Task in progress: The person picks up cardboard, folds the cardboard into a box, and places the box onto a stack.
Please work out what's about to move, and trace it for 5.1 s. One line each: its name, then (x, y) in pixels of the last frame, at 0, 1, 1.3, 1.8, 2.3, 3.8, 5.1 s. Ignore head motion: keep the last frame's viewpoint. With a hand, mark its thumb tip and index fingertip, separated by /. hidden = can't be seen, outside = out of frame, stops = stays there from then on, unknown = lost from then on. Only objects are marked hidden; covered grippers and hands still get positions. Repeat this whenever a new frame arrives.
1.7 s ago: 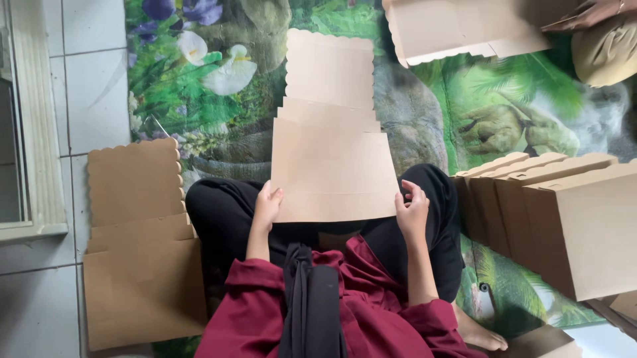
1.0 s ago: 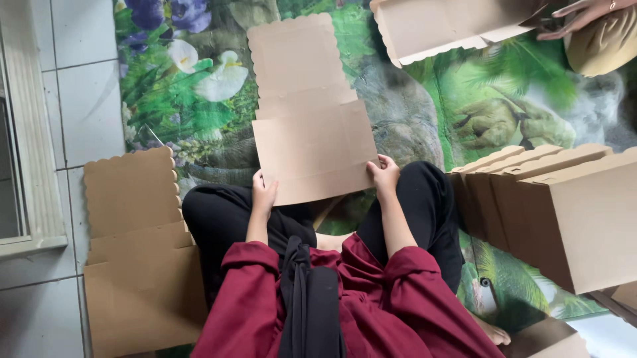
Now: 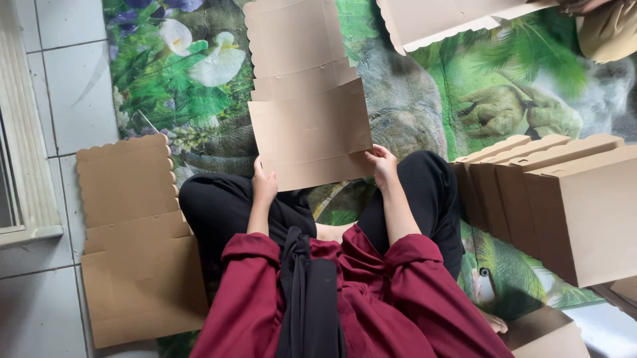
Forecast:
scalloped brown cardboard box blank: (305, 89) (306, 90) (304, 91) (309, 98) (308, 97) (309, 96) (297, 102)
left hand: (274, 172)/(260, 155) (274, 173)/(260, 156) (273, 173)/(261, 156) (272, 172)/(260, 155) (273, 171)/(260, 155) (276, 169)/(263, 153) (307, 185)/(304, 184)
right hand: (363, 152)/(369, 144) (366, 151)/(371, 144) (366, 158)/(363, 151) (368, 161)/(367, 152) (369, 149)/(385, 131) (348, 191)/(346, 158) (322, 200)/(314, 189)

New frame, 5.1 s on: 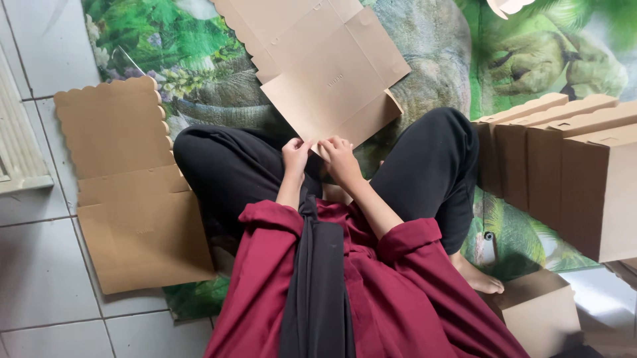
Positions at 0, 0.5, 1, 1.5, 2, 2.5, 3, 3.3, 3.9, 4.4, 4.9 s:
scalloped brown cardboard box blank: (304, 42) (298, 48) (299, 51) (297, 47) (302, 66) (300, 58) (300, 59) (298, 57) (298, 47) (300, 38) (296, 35)
left hand: (312, 140)/(309, 139) (311, 140)/(308, 139) (309, 141)/(305, 141) (309, 141)/(304, 140) (308, 143)/(300, 142) (308, 139)/(301, 138) (308, 141)/(300, 141) (310, 142)/(300, 143) (306, 142)/(294, 139) (338, 144)/(345, 128) (343, 148)/(347, 129)
right hand: (328, 158)/(321, 146) (327, 157)/(315, 147) (326, 158)/(317, 154) (325, 157)/(310, 146) (323, 169)/(309, 146) (313, 152)/(311, 145) (320, 168)/(310, 157) (322, 166)/(313, 153) (352, 134)/(349, 113) (360, 131)/(366, 120) (352, 160)/(348, 142)

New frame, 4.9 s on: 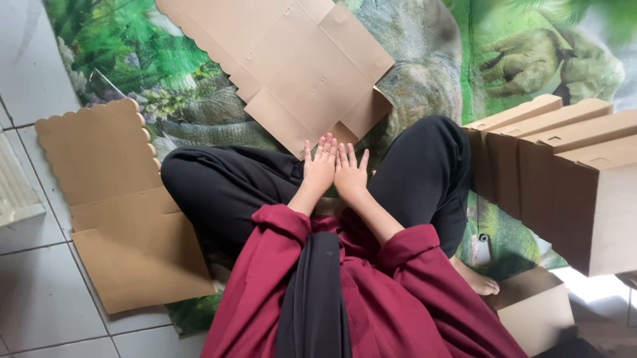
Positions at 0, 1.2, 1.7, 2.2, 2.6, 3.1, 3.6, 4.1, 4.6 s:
scalloped brown cardboard box blank: (277, 47) (267, 41) (295, 44) (299, 40) (296, 34) (294, 32) (296, 30) (296, 31) (288, 33)
left hand: (333, 159)/(336, 139) (286, 161)/(263, 130) (325, 167)/(323, 144) (302, 140)/(307, 137) (301, 112)/(298, 106) (330, 141)/(323, 107) (324, 136)/(313, 105) (319, 139)/(305, 111) (190, 161)/(207, 181)
right hand: (343, 171)/(337, 153) (337, 130)/(324, 114) (329, 145)/(321, 128) (358, 127)/(345, 124) (347, 104)/(351, 89) (338, 119)/(329, 95) (362, 137)/(353, 102) (357, 129)/(352, 102) (273, 116)/(276, 99)

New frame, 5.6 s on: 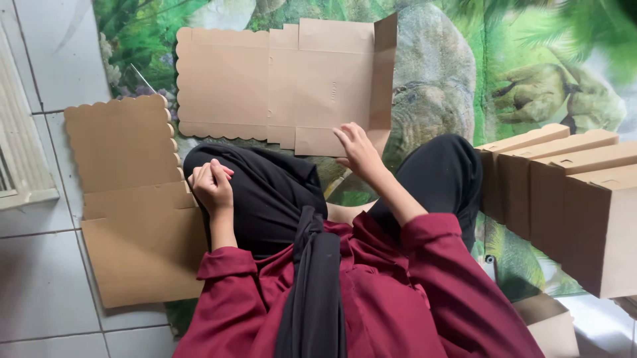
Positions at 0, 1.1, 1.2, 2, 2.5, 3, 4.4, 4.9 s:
scalloped brown cardboard box blank: (287, 87) (290, 81) (290, 80) (295, 77) (296, 77) (295, 76) (298, 81) (335, 91)
left hand: (213, 160)/(229, 179) (314, 123)/(319, 120) (318, 123)/(319, 103) (344, 146)/(346, 116) (346, 141)/(346, 116) (320, 138)/(319, 117) (223, 175)/(231, 175) (224, 171)/(232, 171)
right hand: (339, 163)/(334, 130) (371, 123)/(369, 121) (369, 120)/(373, 119) (359, 150)/(353, 124) (372, 151)/(352, 126) (367, 157)/(350, 126) (335, 119)/(332, 119) (355, 156)/(366, 132)

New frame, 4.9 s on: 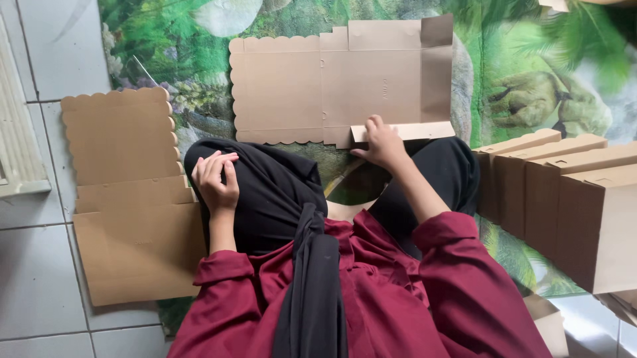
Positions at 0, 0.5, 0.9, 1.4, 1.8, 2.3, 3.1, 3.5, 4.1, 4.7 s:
scalloped brown cardboard box blank: (339, 88) (339, 86) (338, 86) (339, 83) (340, 83) (341, 84) (371, 84) stops
left hand: (229, 161)/(237, 162) (272, 144)/(274, 142) (323, 130)/(325, 132) (325, 120)/(324, 110) (328, 142)/(336, 124) (332, 151)/(336, 124) (299, 153)/(303, 130) (299, 140)/(305, 139) (335, 143)/(341, 125) (336, 153)/(337, 122)
right hand: (357, 153)/(369, 130) (347, 144)/(346, 134) (352, 137)/(350, 129) (353, 138)/(343, 119) (350, 140)/(344, 122) (350, 130)/(356, 104) (383, 129)/(382, 126) (355, 134)/(352, 127) (350, 122)/(359, 114) (351, 144)/(341, 123)

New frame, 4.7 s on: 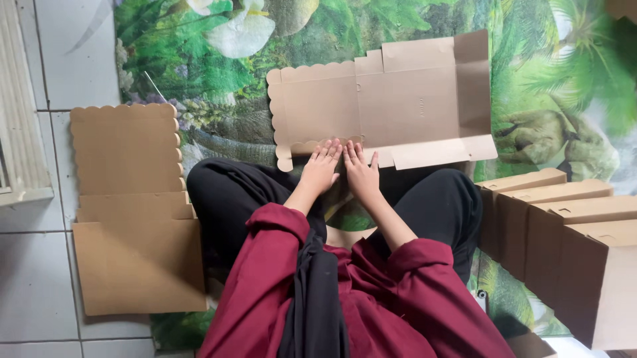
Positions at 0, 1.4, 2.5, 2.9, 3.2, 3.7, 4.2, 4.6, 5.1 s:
scalloped brown cardboard box blank: (377, 107) (384, 122) (344, 88) stops
left hand: (338, 176)/(340, 147) (347, 219)/(349, 206) (254, 198)/(258, 192) (253, 197)/(257, 191) (253, 196)/(258, 191) (254, 197)/(258, 193) (308, 184)/(301, 168) (302, 179)/(293, 165) (329, 194)/(323, 168)
right hand: (353, 170)/(344, 148) (349, 189)/(372, 172) (378, 175)/(403, 164) (378, 173)/(401, 169) (378, 178)/(380, 174) (368, 182)/(381, 172) (351, 182)/(342, 161) (347, 185)/(341, 160) (349, 186)/(340, 161)

